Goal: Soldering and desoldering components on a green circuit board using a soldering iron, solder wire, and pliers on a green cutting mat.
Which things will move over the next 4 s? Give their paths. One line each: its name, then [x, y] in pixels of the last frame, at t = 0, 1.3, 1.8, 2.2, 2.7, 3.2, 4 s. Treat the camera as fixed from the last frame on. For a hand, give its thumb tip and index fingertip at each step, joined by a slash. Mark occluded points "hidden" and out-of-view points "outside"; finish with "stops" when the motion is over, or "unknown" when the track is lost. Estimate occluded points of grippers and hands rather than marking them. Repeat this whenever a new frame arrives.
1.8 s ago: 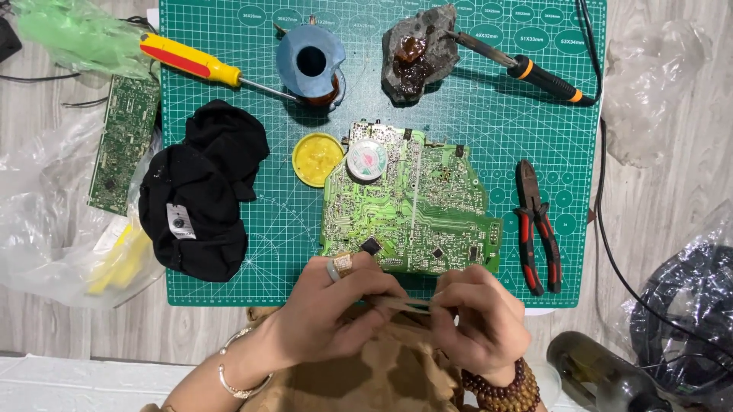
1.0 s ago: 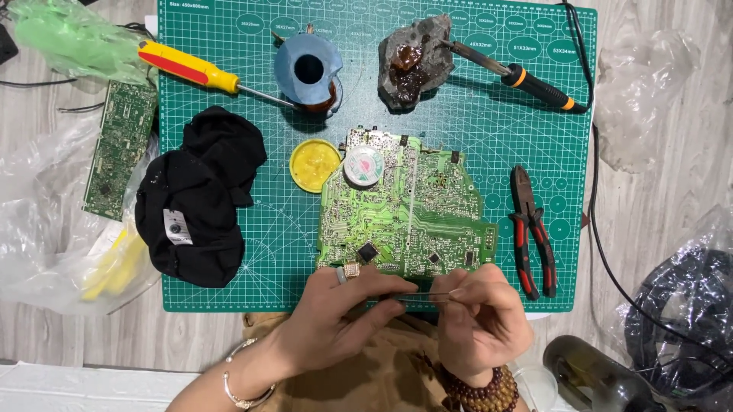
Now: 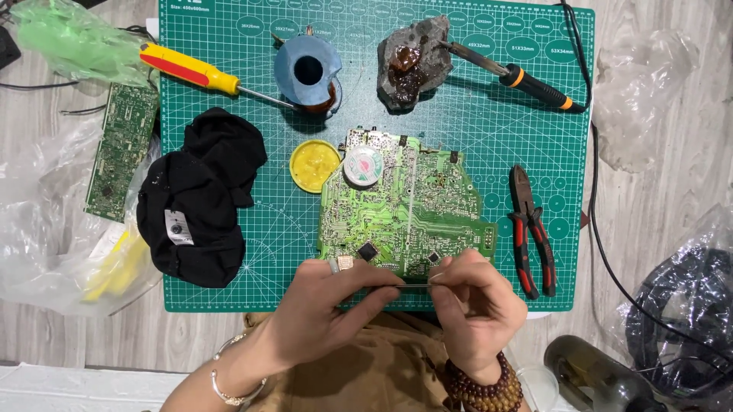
metal tweezers: [395, 286] [321, 272] [256, 263] [269, 252] [300, 232] [299, 238] [363, 217]
black and orange soldering iron: [513, 76] [513, 76] [513, 76] [519, 68] [422, 107] [444, 72] [510, 131]
left hand: [394, 298]/[398, 287] [371, 281]/[371, 273] [325, 264]/[317, 260] [330, 265]/[326, 256] [343, 251]/[341, 246] [345, 250]/[345, 247] [380, 216]/[374, 208]
right hand: [433, 287]/[440, 285] [395, 270]/[392, 263] [545, 104]/[504, 111] [552, 82]/[538, 95] [509, 125]/[506, 134] [510, 122]/[508, 132] [557, 178]/[552, 182]

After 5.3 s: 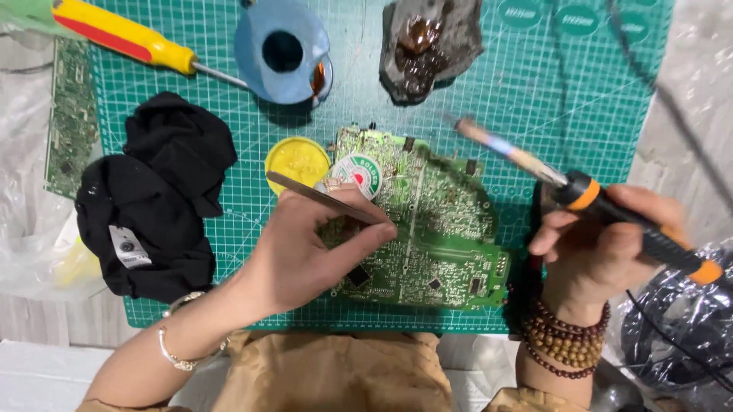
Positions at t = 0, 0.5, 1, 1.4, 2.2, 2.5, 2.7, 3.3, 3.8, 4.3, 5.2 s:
metal tweezers: [330, 203] [392, 197] [396, 198] [401, 203] [402, 216] [361, 214] [347, 228] [339, 274] [362, 275] [369, 273] [377, 273]
black and orange soldering iron: [584, 195] [566, 216] [565, 227] [579, 228] [592, 228] [619, 223] [615, 226] [534, 235] [515, 247] [510, 245] [507, 245]
left hand: [384, 235]/[388, 236] [449, 247]/[454, 250] [456, 247]/[457, 256] [459, 252]/[460, 257] [463, 255]/[461, 254] [436, 252]/[439, 248] [378, 235]/[379, 229] [361, 236]/[369, 221] [372, 221]/[377, 218] [362, 215]/[381, 215] [368, 218]/[381, 217]
right hand: [627, 241]/[616, 196] [485, 278]/[529, 251] [486, 279]/[535, 260] [484, 275]/[551, 255] [484, 278]/[553, 256] [584, 277]/[581, 272] [645, 281]/[674, 207] [592, 247]/[572, 227] [560, 267]/[549, 243] [556, 267]/[543, 253] [551, 268]/[541, 253]

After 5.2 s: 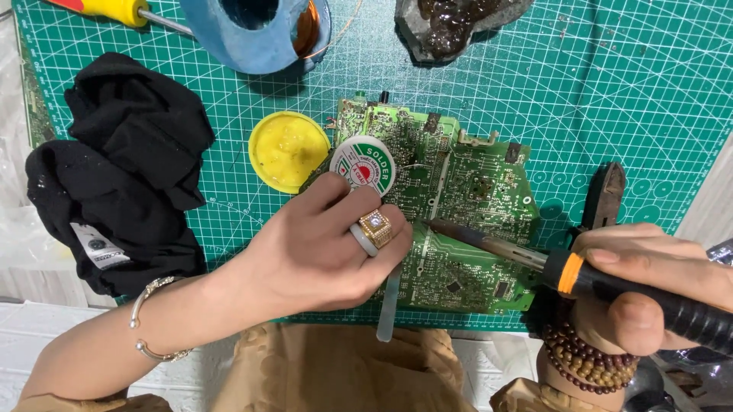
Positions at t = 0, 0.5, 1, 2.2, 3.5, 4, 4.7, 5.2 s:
metal tweezers: [392, 293] [389, 295] [390, 293] [388, 291] [393, 291] [398, 290] [408, 285] [410, 267]
black and orange soldering iron: [573, 275] [573, 276] [570, 275] [567, 274] [562, 274] [559, 273] [557, 272] [549, 268]
right hand: [626, 294]/[613, 270] [630, 297]/[614, 272] [621, 294]/[598, 268] [610, 300]/[605, 264] [611, 307]/[602, 260] [605, 304]/[602, 262] [605, 301]/[598, 257] [579, 288]/[587, 249]

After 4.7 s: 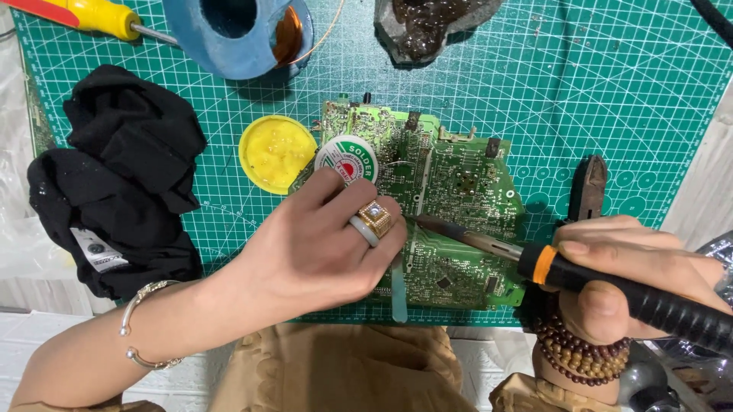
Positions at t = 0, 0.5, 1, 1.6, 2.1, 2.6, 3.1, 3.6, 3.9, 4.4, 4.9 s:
metal tweezers: [397, 280] [399, 262] [402, 246] [400, 244] stops
black and orange soldering iron: [547, 265] [539, 261] [535, 259] stops
left hand: [365, 217]/[389, 214] [369, 214]/[388, 204] [375, 215]/[391, 200] [378, 215]/[391, 204] [382, 212]/[393, 204] [390, 215]/[389, 206] [396, 221]/[390, 202] [401, 217]/[386, 207] [398, 218]/[389, 204] [394, 218]/[391, 203] [391, 214]/[391, 201]
right hand: [594, 292]/[587, 250] [569, 280]/[576, 241] [567, 274]/[569, 239] [556, 273]/[567, 240] [567, 277]/[572, 241] [556, 270]/[568, 236] [561, 272]/[570, 238] [561, 276]/[567, 238] [569, 275]/[575, 237] [565, 277]/[571, 240] [561, 270]/[572, 237]

